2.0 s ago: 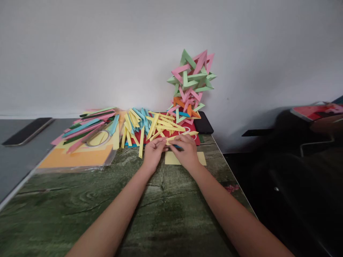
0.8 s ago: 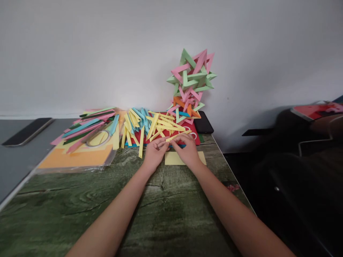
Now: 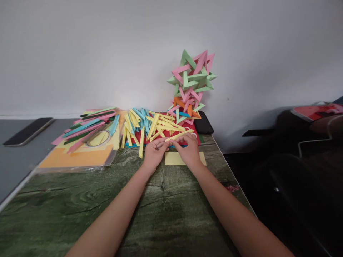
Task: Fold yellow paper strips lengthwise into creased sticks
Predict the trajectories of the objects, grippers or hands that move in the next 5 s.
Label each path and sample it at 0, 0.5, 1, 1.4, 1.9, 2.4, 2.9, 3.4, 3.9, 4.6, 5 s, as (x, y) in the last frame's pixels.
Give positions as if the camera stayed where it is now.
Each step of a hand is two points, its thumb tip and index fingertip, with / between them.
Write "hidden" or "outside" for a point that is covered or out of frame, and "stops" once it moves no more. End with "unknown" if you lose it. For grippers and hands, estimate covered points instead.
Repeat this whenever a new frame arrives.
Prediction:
yellow paper strip: (180, 135) (183, 133) (176, 128) (176, 128) (181, 132) (181, 131) (184, 132) (185, 131) stops
right hand: (173, 141)/(178, 145) (173, 142)/(170, 139) (176, 138)/(174, 142) (174, 143)/(173, 139) (172, 145)/(168, 144) (174, 141)/(183, 136) (173, 141)/(175, 145) stops

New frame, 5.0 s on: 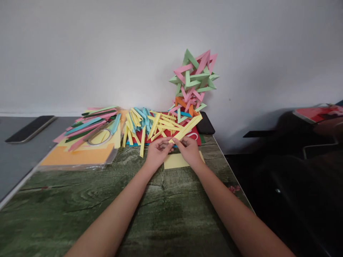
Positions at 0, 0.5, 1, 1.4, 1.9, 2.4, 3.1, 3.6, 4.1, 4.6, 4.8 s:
yellow paper strip: (186, 128) (186, 130) (192, 145) (173, 163) (174, 159) (178, 156) (180, 157) (181, 159) stops
left hand: (174, 145)/(173, 139) (172, 144)/(172, 139) (173, 144)/(174, 140) (168, 139)/(170, 138) (174, 144)/(173, 141) (171, 142)/(171, 139) stops
right hand: (175, 140)/(176, 145) (175, 141)/(177, 147) (187, 132)/(175, 143) (171, 144)/(174, 136) (173, 142)/(177, 134) (173, 144)/(172, 133) (174, 141)/(172, 142) (174, 143)/(173, 141) (174, 143)/(171, 142) (173, 142)/(174, 145) (173, 143)/(173, 145)

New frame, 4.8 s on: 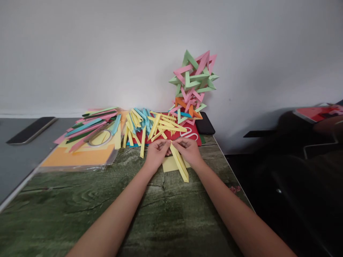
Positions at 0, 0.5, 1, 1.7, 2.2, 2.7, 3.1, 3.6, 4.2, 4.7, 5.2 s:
yellow paper strip: (180, 162) (176, 161) (175, 162) (172, 166) (163, 165) (164, 165) (176, 166) (178, 164) (167, 167) stops

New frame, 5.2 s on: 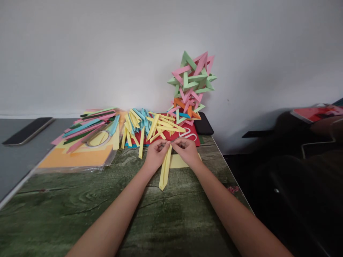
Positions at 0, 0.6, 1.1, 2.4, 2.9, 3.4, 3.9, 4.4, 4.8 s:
yellow paper strip: (165, 167) (163, 166) (168, 162) (175, 141) (175, 140) (174, 141) (171, 141) (167, 141) (162, 141)
left hand: (171, 144)/(171, 145) (171, 143)/(171, 145) (172, 144)/(173, 144) (169, 142)/(172, 140) (171, 143)/(173, 140) (167, 140)/(169, 141) (166, 140)/(168, 140) stops
right hand: (172, 144)/(174, 146) (172, 144)/(173, 146) (176, 139)/(176, 142) (171, 145)/(168, 143) (172, 143)/(171, 143) (173, 142)/(172, 139) (173, 142)/(172, 143) stops

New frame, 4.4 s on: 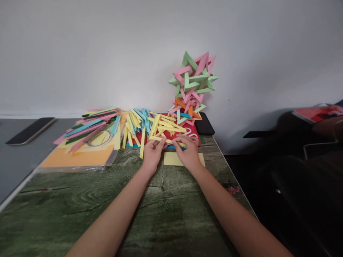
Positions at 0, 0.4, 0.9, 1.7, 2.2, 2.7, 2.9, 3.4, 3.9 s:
yellow paper strip: (168, 141) (163, 141) (158, 140) (152, 142) (153, 138) (171, 137) (171, 136) (173, 130) hidden
yellow paper strip: (181, 159) (181, 159) (181, 159) (181, 159) (181, 159) (181, 159) (181, 159) (181, 159) (192, 160)
left hand: (165, 139)/(165, 138) (167, 139)/(167, 139) (167, 139)/(167, 139) (172, 143)/(170, 140) (160, 136)/(165, 137) (156, 135)/(160, 134) (155, 135)/(160, 134) (165, 138)/(170, 137) (187, 166)/(186, 153)
right hand: (174, 142)/(173, 143) (175, 141)/(175, 143) (174, 142)/(173, 143) (174, 141)/(173, 143) (174, 141)/(174, 144) (185, 136)/(184, 138) (186, 135)/(185, 138) (190, 134)/(186, 133) (206, 132)/(212, 131)

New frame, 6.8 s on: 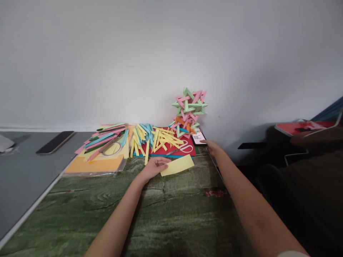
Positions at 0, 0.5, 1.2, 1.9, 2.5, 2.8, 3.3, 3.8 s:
yellow paper strip: (177, 166) (175, 164) (176, 162) (177, 162) (177, 162) (176, 163) (174, 175) (167, 169)
left hand: (170, 167)/(171, 163) (167, 162)/(169, 156) (166, 160)/(167, 154) (169, 169)/(171, 153) (167, 162)/(166, 150) (167, 161)/(166, 150) (163, 157)/(162, 148) (161, 154)/(162, 150)
right hand: (199, 142)/(200, 142) (203, 140)/(207, 138) (163, 174)/(159, 168) (168, 167)/(165, 166) (173, 161)/(172, 157) (173, 161)/(173, 160) (167, 165)/(169, 168) (161, 156)/(163, 158)

